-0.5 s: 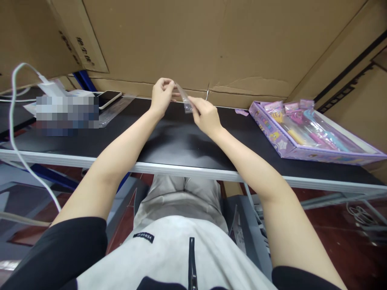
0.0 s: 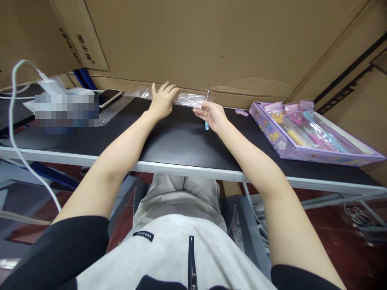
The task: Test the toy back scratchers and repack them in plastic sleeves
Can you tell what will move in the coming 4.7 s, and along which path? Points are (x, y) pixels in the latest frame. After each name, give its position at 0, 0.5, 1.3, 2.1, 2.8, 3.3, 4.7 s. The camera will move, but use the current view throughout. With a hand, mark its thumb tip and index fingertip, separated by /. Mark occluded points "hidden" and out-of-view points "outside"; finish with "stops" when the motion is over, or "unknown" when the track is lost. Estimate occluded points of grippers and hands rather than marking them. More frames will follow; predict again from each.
blue toy back scratcher: (207, 120) (207, 120) (207, 120) (207, 116) (205, 103) (201, 112) (185, 113)
clear plastic sleeve: (172, 97) (174, 108) (165, 110) (148, 105) (147, 105) (148, 105) (159, 109)
left hand: (175, 105)/(184, 88) (178, 110)/(188, 100) (187, 117)/(191, 115) (169, 113)/(173, 112) (170, 114)/(171, 111) (173, 117)/(173, 109) (181, 116)/(183, 114)
right hand: (194, 104)/(201, 104) (193, 110)/(197, 111) (187, 116)/(199, 115) (204, 122)/(207, 119) (214, 111)/(218, 109) (213, 116)/(218, 113) (198, 118)/(202, 116)

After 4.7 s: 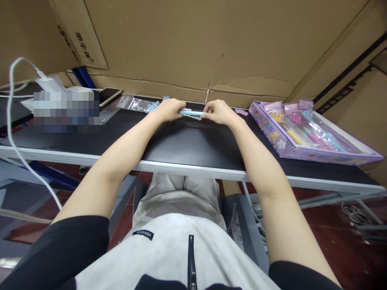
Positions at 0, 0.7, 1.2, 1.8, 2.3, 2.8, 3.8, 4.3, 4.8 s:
blue toy back scratcher: (184, 112) (173, 109) (181, 109) (193, 113) (194, 115) (189, 116) (182, 116) stops
clear plastic sleeve: (159, 108) (172, 109) (181, 109) (193, 114) (196, 118) (190, 118) (182, 117) stops
left hand: (181, 115)/(182, 113) (187, 115)/(188, 115) (190, 116)/(193, 117) (196, 122)/(199, 120) (195, 130)/(198, 128) (183, 130)/(192, 127) (176, 117)/(180, 121) stops
right hand: (198, 117)/(202, 115) (188, 121)/(195, 119) (190, 122)/(195, 121) (192, 126)/(200, 123) (192, 128)/(201, 128) (209, 123)/(216, 124) (245, 114)/(246, 114) unknown

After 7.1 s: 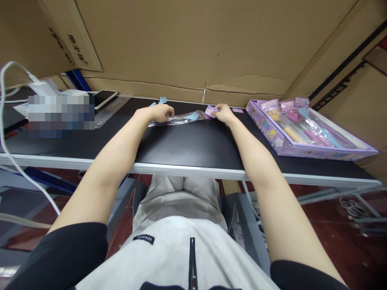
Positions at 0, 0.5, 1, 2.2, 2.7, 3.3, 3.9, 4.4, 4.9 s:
blue toy back scratcher: (177, 120) (165, 120) (163, 120) (163, 120) (161, 120) (159, 121) (160, 121) (162, 120) (171, 118)
clear plastic sleeve: (177, 120) (169, 120) (168, 120) (168, 120) (166, 120) (165, 121) (166, 121) (169, 120) (178, 117)
left hand: (167, 121)/(172, 119) (197, 119)/(199, 109) (205, 113)/(205, 114) (207, 124)/(206, 112) (201, 115)/(200, 106) (199, 111)/(198, 106) (198, 111)/(199, 105) (201, 109)/(202, 103) (205, 122)/(205, 109)
right hand: (210, 115)/(213, 112) (211, 115)/(212, 112) (207, 115)/(210, 113) (210, 116)/(212, 111) (209, 113)/(206, 105) (206, 116)/(202, 108) (203, 111)/(204, 109) (203, 111)/(209, 109) (207, 109)/(214, 107)

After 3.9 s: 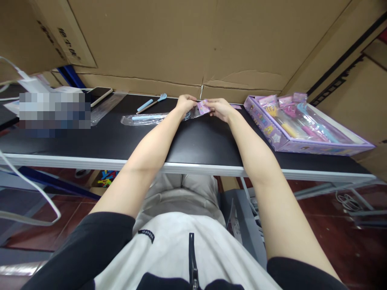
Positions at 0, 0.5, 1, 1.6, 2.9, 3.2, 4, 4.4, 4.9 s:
blue toy back scratcher: (157, 118) (159, 117) (169, 115) (169, 113) hidden (181, 113) (169, 98) (168, 95) (173, 96)
clear plastic sleeve: (163, 118) (167, 117) (175, 114) (175, 113) (179, 113) (180, 113) (165, 92) (165, 90) (170, 93)
small purple label card: (203, 107) (204, 107) (207, 106) (207, 105) (209, 101) (207, 100) (138, 68) (136, 73) (141, 81)
left hand: (196, 107)/(197, 101) (199, 105)/(200, 99) (203, 119)/(203, 106) (203, 117)/(203, 102) unknown
right hand: (201, 108)/(201, 105) (201, 107)/(206, 105) (205, 105)/(212, 103) (209, 104)/(210, 101) (212, 103)/(211, 101) (208, 95)/(209, 97) (186, 118)/(192, 114) (185, 114)/(194, 112) (192, 109)/(200, 109)

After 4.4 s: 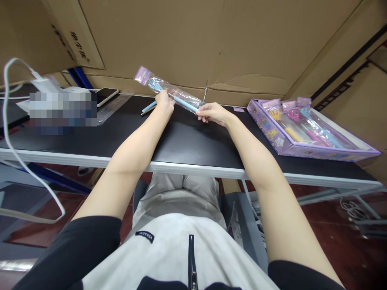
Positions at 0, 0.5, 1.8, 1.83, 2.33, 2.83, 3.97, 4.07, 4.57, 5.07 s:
blue toy back scratcher: (174, 97) (178, 98) (180, 102) (181, 102) (188, 99) (284, 84) (301, 125) stops
blue toy back scratcher: (152, 106) (152, 106) (152, 106) (152, 106) (152, 106) (152, 106) (158, 102) (158, 102) (167, 106) (190, 114)
clear plastic sleeve: (171, 93) (175, 95) (177, 98) (178, 98) (184, 96) (282, 81) (300, 123) stops
small purple label card: (143, 76) (147, 83) (154, 83) (155, 83) (163, 84) (261, 69) (288, 101) stops
left hand: (167, 84)/(165, 84) (165, 84)/(165, 87) (172, 92)/(172, 92) (173, 92)/(173, 92) (176, 91)/(179, 90) (189, 100)/(189, 102) (161, 110)/(155, 104) (161, 112)/(156, 106) (159, 112)/(162, 109) (179, 118)/(183, 118)
right hand: (189, 115)/(198, 114) (196, 111)/(204, 111) (191, 114)/(193, 99) (191, 114)/(192, 100) (195, 110)/(190, 99) (285, 94)/(289, 83) (223, 104)/(229, 101) (209, 109)/(213, 106) (202, 116)/(197, 116) (193, 120)/(188, 113)

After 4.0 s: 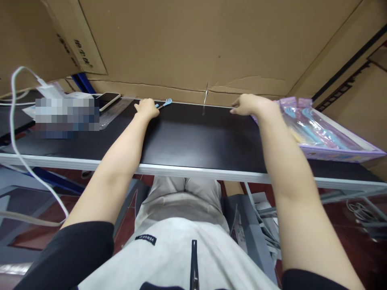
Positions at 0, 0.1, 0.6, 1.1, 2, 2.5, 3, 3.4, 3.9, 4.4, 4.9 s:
blue toy back scratcher: (159, 106) (159, 106) (168, 109) (191, 118) (190, 117) (193, 115) (195, 110) (198, 106) (203, 111) (202, 109) (204, 107)
left hand: (162, 113)/(156, 108) (162, 115)/(157, 109) (160, 115)/(163, 112) (180, 121)/(184, 121) (170, 117)/(170, 115) (173, 116)/(172, 114) (176, 110)/(174, 108) (181, 104)/(179, 102) (191, 109)/(190, 106) (183, 111)/(182, 110) (184, 107)/(183, 107)
right hand: (224, 106)/(230, 104) (209, 112)/(213, 109) (202, 119)/(198, 119) (193, 122)/(188, 116) (199, 119)/(197, 119) (201, 117)/(199, 118) (200, 113)/(203, 114) (199, 108)/(202, 110) (193, 112)/(196, 114) (201, 111)/(203, 112) (206, 107)/(205, 112)

